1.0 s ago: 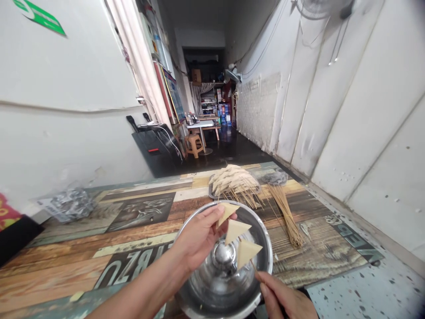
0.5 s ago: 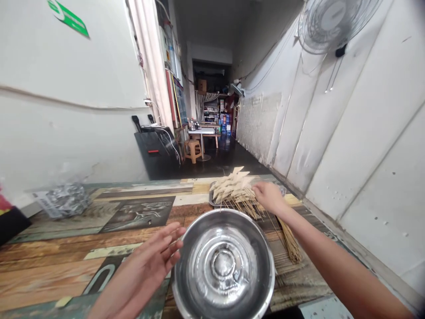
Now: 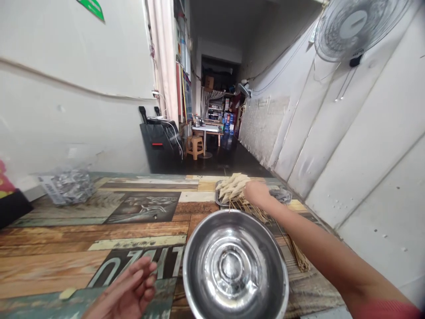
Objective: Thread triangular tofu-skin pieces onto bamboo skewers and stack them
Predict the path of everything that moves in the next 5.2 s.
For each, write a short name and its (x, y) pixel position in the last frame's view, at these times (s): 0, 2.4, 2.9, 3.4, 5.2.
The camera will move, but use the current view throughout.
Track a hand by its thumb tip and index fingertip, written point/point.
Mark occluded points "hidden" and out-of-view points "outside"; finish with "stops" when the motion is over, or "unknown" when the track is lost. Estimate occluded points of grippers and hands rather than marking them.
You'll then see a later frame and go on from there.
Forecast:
round steel bowl: (234, 266) (164, 246) (175, 206) stops
bunch of tofu-skin skewers: (234, 191) (234, 191) (234, 191) (234, 191) (245, 194)
left hand: (146, 272)/(145, 259) (206, 198)/(203, 201) (207, 213)/(207, 213) (207, 197)/(207, 203) (224, 184)/(220, 188)
right hand: (244, 191)/(248, 190) (208, 229)/(203, 232) (231, 216)/(223, 222) (272, 200)/(269, 204) (264, 187)/(260, 199)

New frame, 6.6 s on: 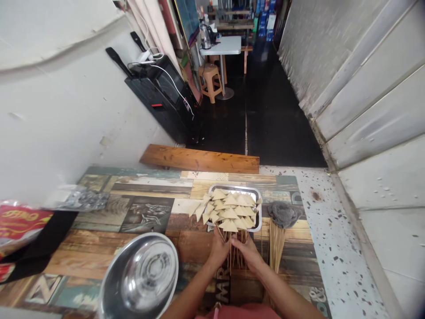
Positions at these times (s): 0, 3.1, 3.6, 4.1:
bunch of tofu-skin skewers: (230, 215) (142, 281) stops
left hand: (233, 236)/(221, 221) (157, 313)/(156, 299) outside outside
right hand: (232, 239)/(235, 229) (151, 314)/(168, 308) unknown

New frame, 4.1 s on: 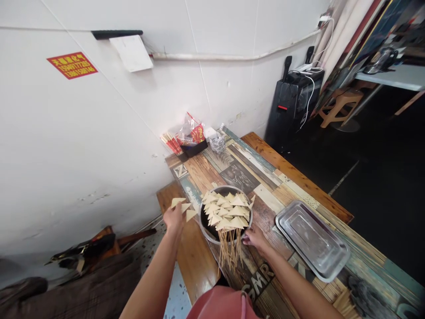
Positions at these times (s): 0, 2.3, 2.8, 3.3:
round steel bowl: hidden (220, 216) (220, 213) (249, 220)
bunch of tofu-skin skewers: (226, 217) (221, 215) (223, 213) (251, 219)
left hand: (181, 203)/(184, 203) (211, 235)/(211, 232) (213, 234)/(212, 229) (232, 238)/(232, 233)

